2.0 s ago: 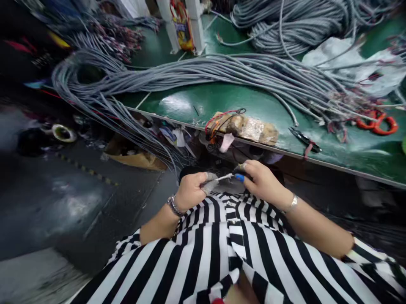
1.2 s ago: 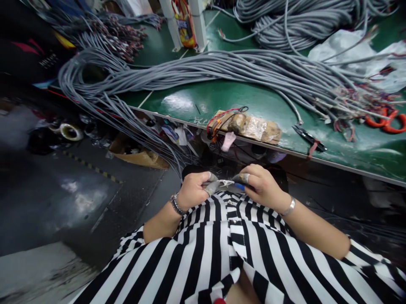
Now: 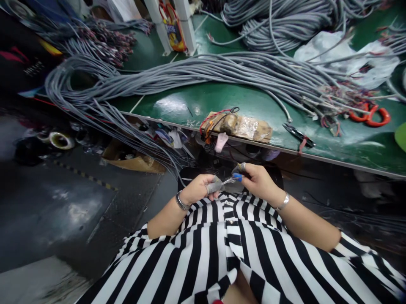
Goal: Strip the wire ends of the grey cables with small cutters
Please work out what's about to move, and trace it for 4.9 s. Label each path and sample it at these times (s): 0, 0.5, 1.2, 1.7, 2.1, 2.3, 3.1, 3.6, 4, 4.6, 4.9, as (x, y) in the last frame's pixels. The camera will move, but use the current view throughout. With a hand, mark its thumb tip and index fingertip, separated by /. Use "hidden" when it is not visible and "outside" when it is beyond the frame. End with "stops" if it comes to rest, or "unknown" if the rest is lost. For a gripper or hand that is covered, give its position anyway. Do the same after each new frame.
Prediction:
small thin metal hand tool: (238, 172) (247, 173) (241, 173) (240, 173) (240, 171) (241, 170) (247, 171) (241, 175) (245, 174) (237, 175) (237, 177)
left hand: (223, 186)/(219, 192) (212, 184)/(213, 187) (215, 187)/(213, 191) (217, 192)/(217, 193) (219, 193)/(215, 196) (219, 188)/(217, 190) (218, 180)/(222, 177) (219, 183)/(222, 180) (217, 182)/(221, 178) (220, 186)/(221, 184) (217, 182)/(221, 179)
right hand: (237, 176)/(238, 179) (248, 175)/(247, 173) (238, 176)/(244, 183) (237, 174)/(240, 180) (239, 173)/(244, 179) (239, 173)/(245, 179) (250, 173)/(248, 170) (245, 177)/(246, 177) (248, 175)/(249, 175) (235, 177)/(239, 182) (237, 181)/(239, 182)

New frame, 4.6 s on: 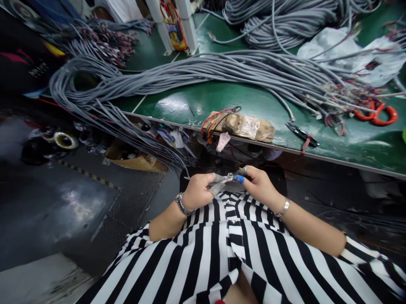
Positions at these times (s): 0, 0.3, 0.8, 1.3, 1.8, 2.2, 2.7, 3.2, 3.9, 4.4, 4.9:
grey cable with stripped end: (219, 181) (218, 180) (219, 181) (219, 175) (219, 187) (221, 172) (220, 179) (214, 177) (216, 179) (216, 175) (219, 179)
small thin metal hand tool: (239, 175) (240, 177) (237, 175) (239, 167) (257, 140) (245, 166) (243, 171) stops
left hand: (222, 186)/(223, 183) (219, 182)/(223, 179) (220, 185)/(223, 182) (228, 183)/(230, 179) (229, 188)/(231, 187) (230, 177)/(231, 168) (222, 180)/(223, 182) (217, 177)/(217, 181) (218, 178)/(219, 181) (216, 176)/(217, 178) (220, 180)/(219, 184)
right hand: (237, 177)/(241, 182) (239, 181)/(241, 181) (237, 176)/(240, 178) (243, 169)/(240, 169) (262, 147)/(261, 145) (245, 171)/(246, 174) (239, 173)/(245, 178) (241, 172)/(246, 172) (238, 173)/(245, 175) (240, 178)/(238, 175) (240, 173)/(245, 175)

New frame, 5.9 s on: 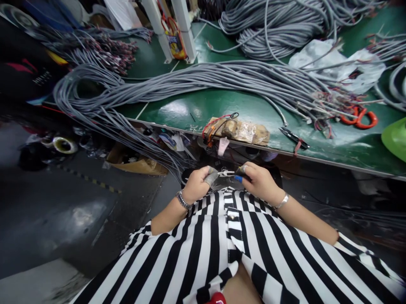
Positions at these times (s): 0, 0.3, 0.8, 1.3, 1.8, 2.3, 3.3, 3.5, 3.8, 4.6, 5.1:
grey cable with stripped end: (217, 176) (215, 175) (209, 170) (215, 173) (215, 176) (217, 177) (220, 175) (222, 177) (221, 176) (220, 178) (224, 176)
small thin metal hand tool: (238, 174) (239, 172) (228, 182) (237, 170) (235, 171) (235, 169) (240, 170) (240, 171) (233, 185) (236, 185) (245, 178)
left hand: (215, 176)/(217, 177) (215, 176)/(219, 175) (209, 171)/(211, 172) (214, 175)/(216, 174) (216, 177)/(218, 177) (215, 179)/(218, 180) (226, 175)/(229, 175) (224, 175)/(226, 178) (223, 172)/(223, 174) (226, 177)/(226, 178) (228, 177)/(233, 168)
right hand: (241, 177)/(245, 180) (241, 174)/(245, 177) (237, 180)/(237, 182) (242, 172)/(245, 174) (233, 172)/(237, 174) (233, 171)/(237, 173) (236, 173)/(240, 174) (237, 173)/(240, 176) (233, 188)/(238, 187) (235, 189)/(242, 187) (245, 180)/(248, 180)

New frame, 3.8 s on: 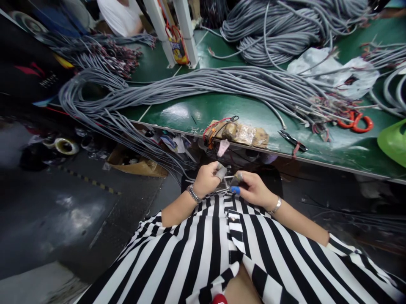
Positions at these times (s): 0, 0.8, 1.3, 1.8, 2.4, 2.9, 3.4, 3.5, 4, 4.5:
small thin metal hand tool: (232, 186) (236, 186) (244, 179) (241, 178) (243, 168) (246, 162) (240, 171) (239, 172) (238, 175) (238, 180)
left hand: (222, 173)/(223, 175) (226, 178)/(225, 179) (228, 177)/(233, 169) (228, 177)/(225, 180) (228, 170)/(226, 181) (219, 179)/(220, 175) (218, 180)/(220, 176) (218, 181)/(221, 177) (220, 183)/(222, 179) (218, 186)/(221, 183)
right hand: (232, 188)/(237, 188) (235, 189)/(241, 188) (244, 181)/(247, 181) (240, 180)/(244, 181) (240, 172)/(244, 166) (247, 167)/(246, 169) (241, 174)/(242, 171) (240, 174)/(241, 172) (236, 177)/(239, 181) (237, 182)/(241, 181)

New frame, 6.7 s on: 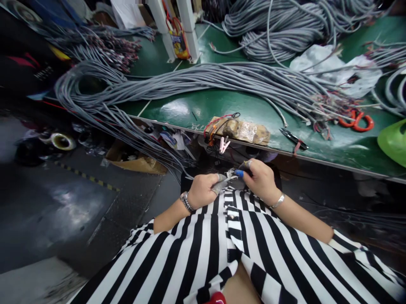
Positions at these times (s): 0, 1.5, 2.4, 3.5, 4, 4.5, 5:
grey cable with stripped end: (221, 182) (220, 179) (228, 176) (221, 176) (218, 177) (218, 176) (220, 179)
left hand: (224, 184)/(226, 181) (220, 181)/(222, 179) (230, 176)/(226, 180) (221, 176)/(221, 178) (221, 175)/(217, 182) (220, 177)/(217, 183) (223, 180)/(220, 185)
right hand: (243, 169)/(246, 172) (236, 175)/(238, 177) (244, 173)/(246, 174) (234, 176)/(238, 177) (240, 174)/(244, 177) (243, 176)/(241, 171) (242, 178)/(244, 177)

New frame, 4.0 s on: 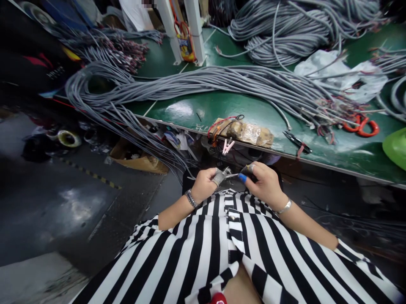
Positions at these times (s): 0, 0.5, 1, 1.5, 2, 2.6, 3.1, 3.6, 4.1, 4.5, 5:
small thin metal hand tool: (242, 173) (242, 175) (242, 176) (245, 171) (240, 177) (240, 175) (241, 174) (241, 175) (249, 168) (244, 167) (243, 167)
left hand: (224, 176)/(220, 182) (222, 177)/(219, 183) (226, 181)/(223, 186) (225, 181)/(224, 185) (224, 179)/(224, 183) (225, 177)/(222, 183) (225, 176)/(223, 182) (226, 177)/(224, 183) (225, 169)/(221, 178) (222, 169)/(222, 166) (225, 185)/(224, 186)
right hand: (243, 175)/(247, 178) (245, 177)/(244, 172) (245, 179)/(247, 178) (246, 174)/(247, 172) (240, 179)/(244, 180) (245, 177)/(246, 176) (247, 176)/(248, 175) (243, 177)/(247, 178) (249, 169)/(249, 166) (241, 169)/(245, 172) (237, 170)/(247, 175)

